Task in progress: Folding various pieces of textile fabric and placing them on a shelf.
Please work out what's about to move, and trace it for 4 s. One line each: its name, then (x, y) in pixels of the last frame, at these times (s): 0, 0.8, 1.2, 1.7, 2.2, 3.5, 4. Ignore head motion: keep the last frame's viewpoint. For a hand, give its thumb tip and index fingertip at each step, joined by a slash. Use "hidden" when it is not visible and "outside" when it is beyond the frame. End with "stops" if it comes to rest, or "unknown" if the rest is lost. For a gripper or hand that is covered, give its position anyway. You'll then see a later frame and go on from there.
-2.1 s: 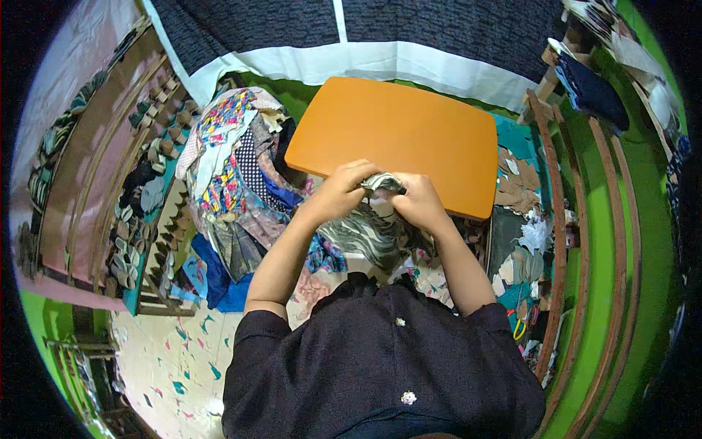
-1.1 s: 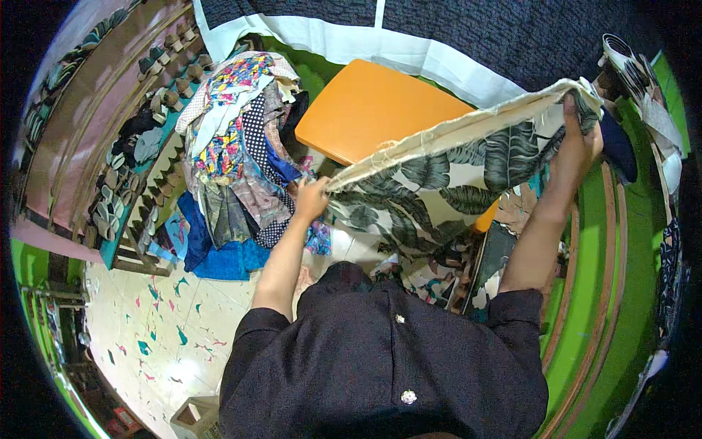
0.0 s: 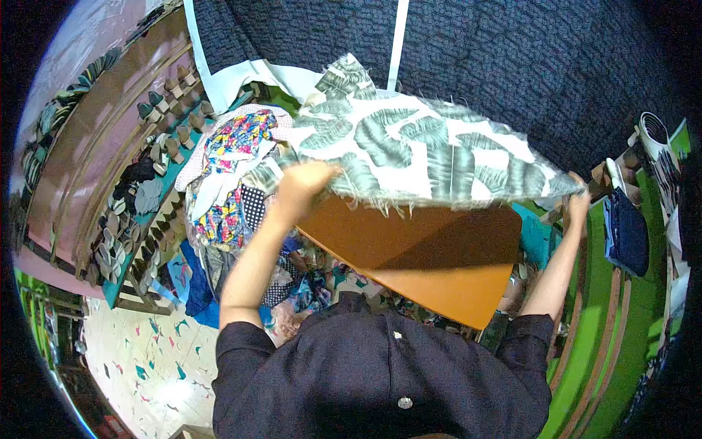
green and white leaf-print fabric: (417, 148) (402, 204) (416, 202) (433, 211) (417, 209) (448, 225) (460, 189)
left hand: (324, 184)/(336, 170) (341, 247)/(334, 248) (370, 235)/(373, 243) (353, 225)/(345, 220) (313, 177)/(327, 173) (319, 156)/(325, 148) (365, 89)/(365, 87)
right hand: (570, 190)/(571, 175) (389, 275)/(400, 249) (420, 273)/(420, 256) (478, 279)/(479, 261) (487, 296)/(489, 280) (537, 284)/(538, 274) (566, 208)/(564, 216)

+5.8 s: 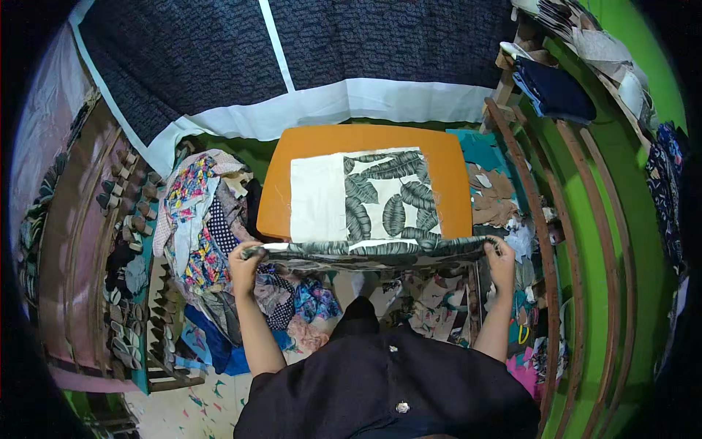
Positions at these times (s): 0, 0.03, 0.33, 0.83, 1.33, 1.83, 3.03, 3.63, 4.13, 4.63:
green and white leaf-print fabric: (367, 219) (366, 218) (363, 194) (361, 198) (360, 202) (362, 196) (373, 203) (372, 194) stops
left hand: (260, 254)/(258, 247) (259, 249)/(257, 244) (255, 182)/(258, 183) (295, 163)/(293, 162) (315, 174)/(311, 160) (314, 161)/(315, 151) (307, 254)/(318, 243) (296, 210)/(296, 208) (313, 181)/(312, 181) (362, 180)/(362, 166)
right hand: (485, 244)/(483, 242) (485, 238)/(483, 236) (467, 164)/(468, 168) (425, 152)/(428, 152) (403, 168)/(403, 153) (413, 160)/(413, 151) (437, 254)/(436, 247) (458, 215)/(462, 210) (441, 183)/(447, 178) (410, 198)/(419, 186)

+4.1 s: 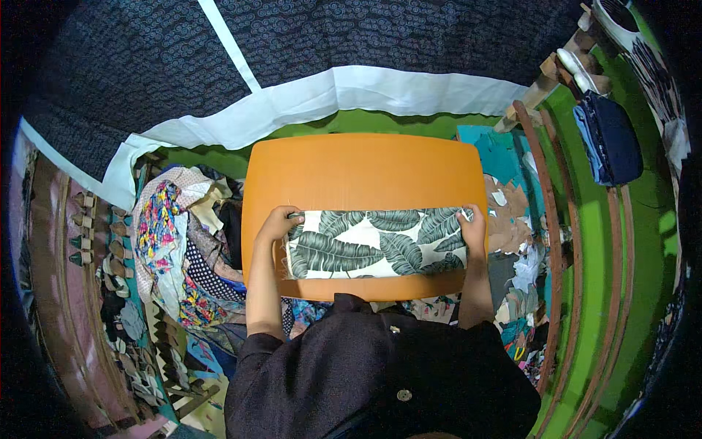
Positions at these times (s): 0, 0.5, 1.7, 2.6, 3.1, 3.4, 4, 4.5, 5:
green and white leaf-print fabric: (376, 243) (380, 240) (397, 223) (394, 232) (401, 229) (400, 224) (444, 184) (606, 115) (594, 121)
left hand: (303, 222)/(302, 219) (365, 220)/(364, 200) (382, 197)/(383, 199) (348, 251)/(340, 256) (362, 232)/(355, 230) (364, 225)/(354, 219) (408, 187)/(404, 186) (577, 97)/(579, 85) (595, 89)/(584, 76)
right hand: (459, 215)/(466, 208) (423, 239)/(434, 224) (423, 238)/(419, 239) (405, 279)/(409, 270) (424, 249)/(423, 247) (418, 243)/(426, 250) (464, 209)/(473, 198) (621, 162)/(619, 174) (620, 154)/(617, 163)

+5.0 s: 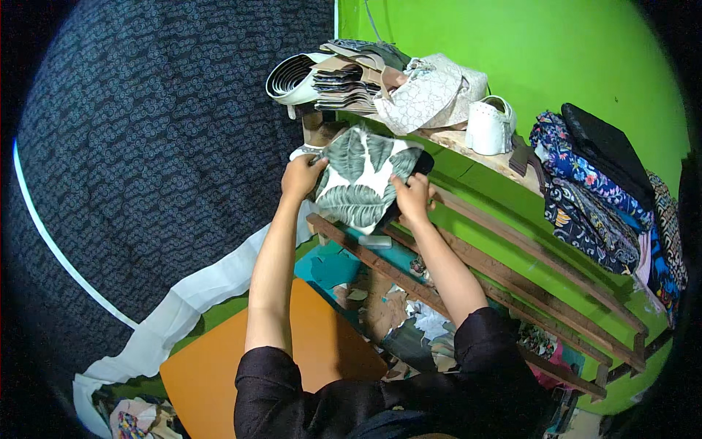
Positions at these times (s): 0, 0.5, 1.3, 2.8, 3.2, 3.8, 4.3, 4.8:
green and white leaf-print fabric: (362, 176) (365, 163) stops
multicolored floral fabric: (127, 424) (127, 424) (127, 424) hidden hidden hidden hidden outside
left hand: (327, 160)/(318, 158) (362, 190)/(359, 164) (311, 329)/(311, 323) outside unknown
right hand: (392, 179)/(402, 185) (401, 153)/(410, 160) (388, 189)/(387, 175) outside/(236, 438) outside/(234, 437) outside outside outside

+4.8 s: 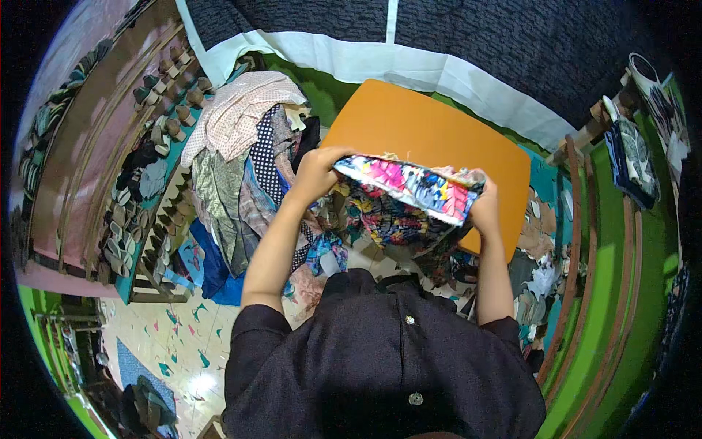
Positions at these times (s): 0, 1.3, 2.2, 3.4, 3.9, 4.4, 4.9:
multicolored floral fabric: (404, 209) (438, 232) (472, 242) (433, 254) (448, 241) (463, 219) (473, 188)
left hand: (340, 167)/(354, 153) (321, 181)/(341, 178) (364, 214)/(363, 178) (283, 153)/(291, 136) (320, 158)/(323, 130) (322, 103)/(328, 89) (363, 75)/(365, 79)
right hand: (454, 188)/(460, 182) (519, 191)/(520, 180) (576, 206)/(582, 193) (522, 264)/(529, 254) (536, 247)/(536, 245) (569, 239)/(569, 226) (584, 194)/(581, 180)

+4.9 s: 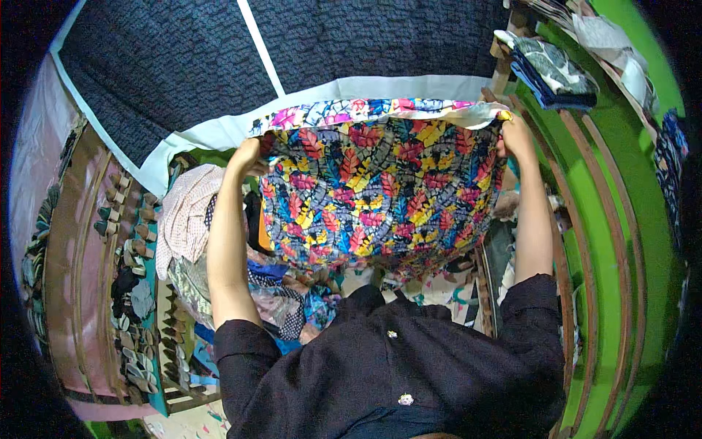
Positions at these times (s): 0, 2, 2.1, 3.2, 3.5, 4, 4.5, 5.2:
multicolored floral fabric: (378, 187) (373, 254) (373, 252) (374, 237) (375, 201) (379, 206) (391, 103) (371, 260)
left hand: (253, 140)/(259, 142) (299, 290)/(297, 267) (299, 288)/(298, 265) (298, 152)/(300, 146) (276, 103)/(280, 95) (288, 113)/(290, 123) (245, 17)/(262, 8) (300, 285)/(302, 273)
right hand: (506, 123)/(498, 112) (457, 297)/(468, 283) (457, 296)/(468, 281) (516, 171)/(513, 166) (537, 122)/(534, 115) (525, 122)/(519, 123) (581, 69)/(577, 59) (424, 322)/(442, 313)

